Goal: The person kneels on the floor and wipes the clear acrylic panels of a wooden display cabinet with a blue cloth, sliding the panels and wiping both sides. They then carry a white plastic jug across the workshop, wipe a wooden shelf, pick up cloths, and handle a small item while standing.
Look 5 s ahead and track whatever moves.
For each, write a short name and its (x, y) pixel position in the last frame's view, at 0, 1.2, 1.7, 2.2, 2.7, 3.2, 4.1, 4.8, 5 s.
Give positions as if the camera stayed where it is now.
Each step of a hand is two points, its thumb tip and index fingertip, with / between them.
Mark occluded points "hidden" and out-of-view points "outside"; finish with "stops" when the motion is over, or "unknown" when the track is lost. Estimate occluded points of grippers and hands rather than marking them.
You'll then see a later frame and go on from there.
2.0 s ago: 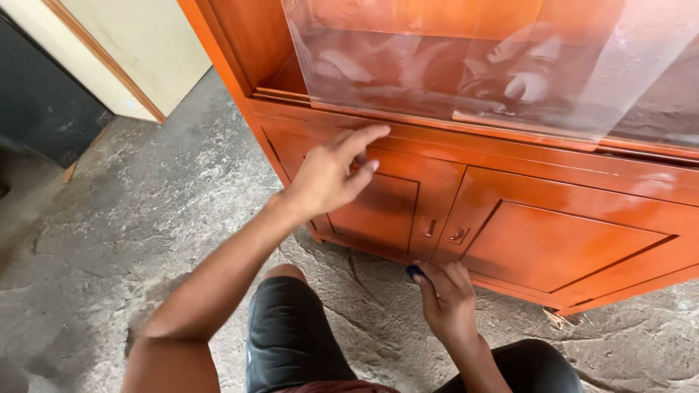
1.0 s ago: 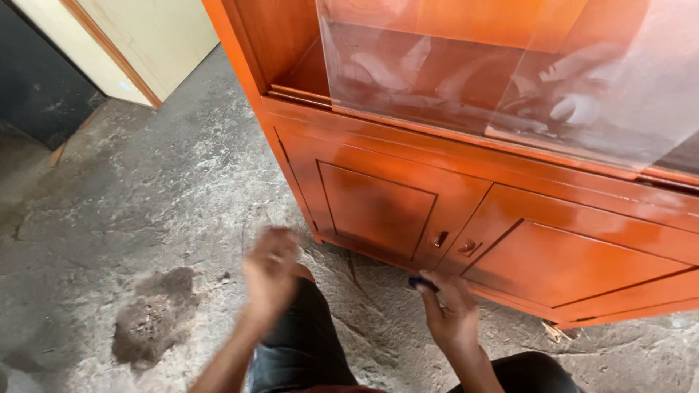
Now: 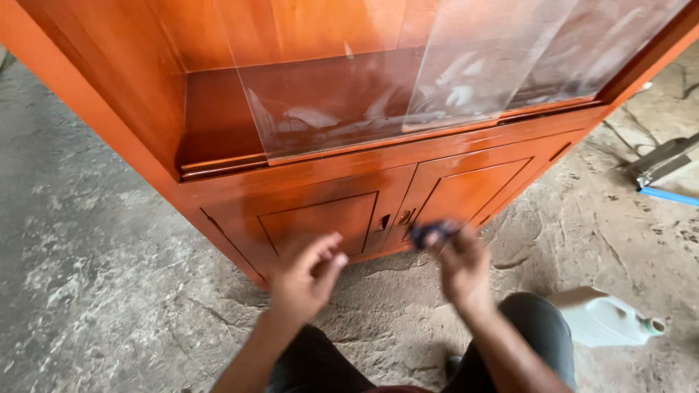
small blue cloth: (429, 233) (460, 20) (438, 9) outside (293, 62) (259, 119) (354, 125) outside (372, 80)
left hand: (343, 255)/(339, 239) (349, 251)/(348, 241) (318, 223)/(317, 210) (248, 125)/(235, 107) (247, 104)/(238, 94) (233, 111)/(221, 97) (238, 104)/(231, 95) (271, 110)/(261, 101) (268, 114)/(251, 99)
right hand: (432, 239)/(434, 232) (455, 54)/(442, 40) (417, 40)/(405, 32) (372, 27)/(364, 22) (321, 91)/(297, 72) (297, 127)/(266, 109) (384, 140)/(350, 133) (369, 2)/outside (396, 88)/(384, 77)

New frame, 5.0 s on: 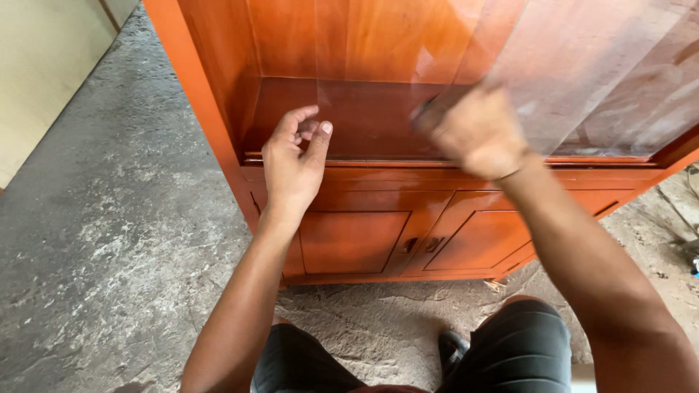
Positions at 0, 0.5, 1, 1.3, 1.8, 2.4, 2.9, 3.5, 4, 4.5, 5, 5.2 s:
small blue cloth: (426, 110) (316, 162) (325, 76) (341, 112) (360, 139) (411, 120) (406, 143) (440, 83) (397, 147) (365, 80) (326, 98) (301, 84)
left hand: (327, 126)/(315, 111) (318, 170)/(321, 158) (321, 74)/(324, 63) (337, 98)/(339, 97) (328, 65)/(356, 129) (378, 46)/(403, 101) (391, 84)/(400, 127) (409, 7)/(427, 61) (405, 94)/(402, 131) outside/(347, 63) (276, 44)/(318, 87) (291, 78)/(292, 73)
right hand: (447, 121)/(437, 109) (341, 176)/(334, 164) (375, 196)/(371, 185) (455, 197)/(459, 189) (478, 197)/(484, 191) (498, 197)/(506, 190) (512, 195)/(518, 186) (519, 187)/(525, 180) (517, 189)/(523, 182) (512, 183)/(517, 174) (484, 184)/(488, 174) (466, 188)/(468, 178)

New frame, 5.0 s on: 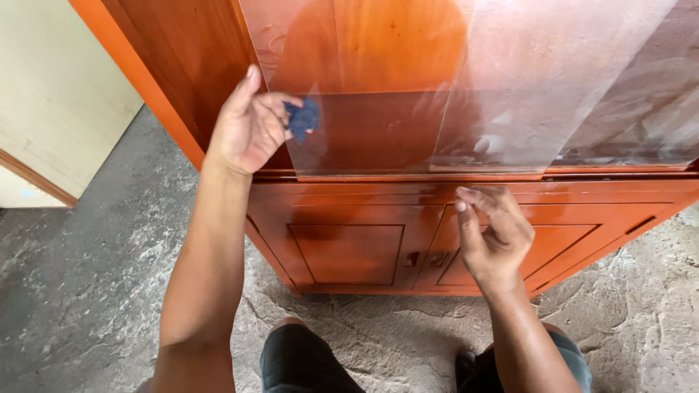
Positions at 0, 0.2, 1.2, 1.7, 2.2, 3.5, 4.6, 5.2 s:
small blue cloth: (303, 118) (276, 106) (600, 101) (557, 108) (549, 52) hidden (500, 130) (441, 142)
left hand: (249, 71)/(293, 108) (264, 102)/(266, 97) (440, 272)/(451, 246) (458, 289)/(463, 282) (474, 290)/(468, 276) (466, 246)/(465, 227) (477, 247)/(474, 226) (482, 248)/(476, 225)
right hand: (465, 200)/(466, 190) (443, 205)/(442, 195) (607, 114)/(630, 82) (571, 107)/(556, 92) (537, 83)/(518, 58) unknown

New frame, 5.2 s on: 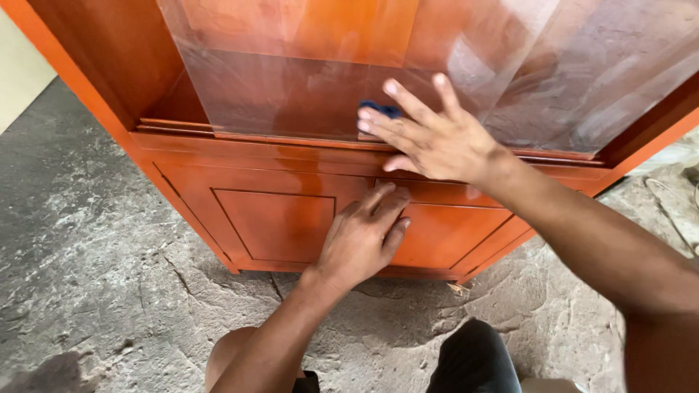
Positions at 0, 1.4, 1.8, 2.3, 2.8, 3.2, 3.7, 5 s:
small blue cloth: (378, 111) (426, 125) (467, 112) (538, 32) (448, 39) (377, 44) (290, 51) hidden
left hand: (405, 219)/(402, 195) (409, 222)/(407, 198) (410, 224)/(411, 201) (411, 216)/(411, 194) (407, 211)/(405, 188) (369, 182)/(362, 152) (344, 176)/(326, 135) (328, 167)/(298, 133)
right hand: (400, 164)/(376, 121) (444, 161)/(421, 131) (485, 143)/(471, 101) (495, 117)/(495, 54) unknown

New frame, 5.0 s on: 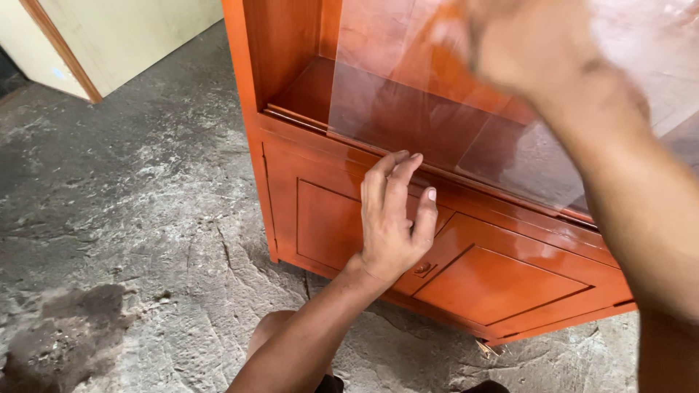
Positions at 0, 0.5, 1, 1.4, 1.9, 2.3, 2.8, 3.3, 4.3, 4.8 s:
small blue cloth: hidden hidden hidden outside outside outside (698, 184) (614, 194) (437, 172) (494, 171)
left hand: (428, 192)/(415, 156) (427, 189)/(410, 153) (454, 200)/(443, 164) (467, 226)/(469, 197) (472, 235)/(477, 206) (467, 234)/(472, 206) (473, 237)/(478, 206) (484, 247)/(490, 217) (449, 213)/(451, 184) (454, 221)/(458, 193)
right hand: (407, 87)/(401, 22) (371, 75)/(382, 3) (518, 39)/(533, 11) outside outside outside outside (591, 229)/(609, 198) (470, 197)/(456, 179) (532, 192)/(515, 163)

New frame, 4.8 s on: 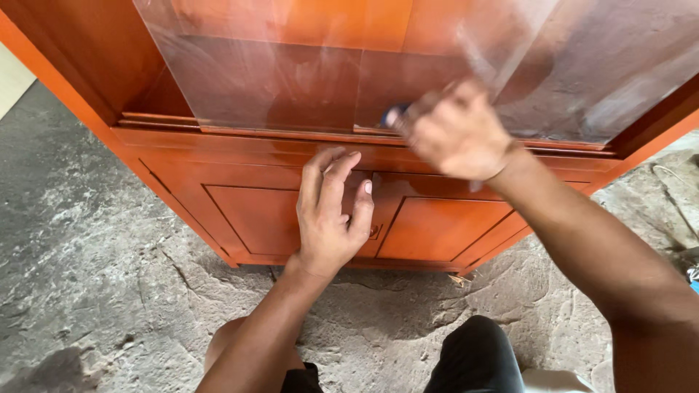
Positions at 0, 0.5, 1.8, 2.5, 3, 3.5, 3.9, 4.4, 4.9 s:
small blue cloth: (394, 116) (404, 116) (651, 110) (583, 95) (500, 92) (484, 92) (481, 92) (478, 93) (484, 94)
clear acrylic sliding panel: (339, 68) (339, 68) (339, 68) (339, 68) (339, 68) (341, 54) (356, 50) (358, 50) (352, 52)
clear acrylic sliding panel: (519, 68) (519, 68) (519, 68) (441, 50) (349, 51) (320, 48) stops
left hand: (363, 184)/(353, 154) (366, 188)/(356, 158) (361, 170)/(354, 143) (325, 160)/(310, 131) (297, 153)/(274, 123) (129, 54)/(111, 40) (176, 57)/(160, 38) (177, 53)/(158, 35) (180, 48)/(170, 34)
right hand: (437, 126)/(410, 101) (414, 133)/(388, 107) (660, 116)/(668, 109) (592, 103)/(594, 95) (510, 101)/(507, 97) (495, 92)/(492, 91) (493, 90)/(489, 85) (491, 89)/(488, 86) (500, 89)/(495, 85)

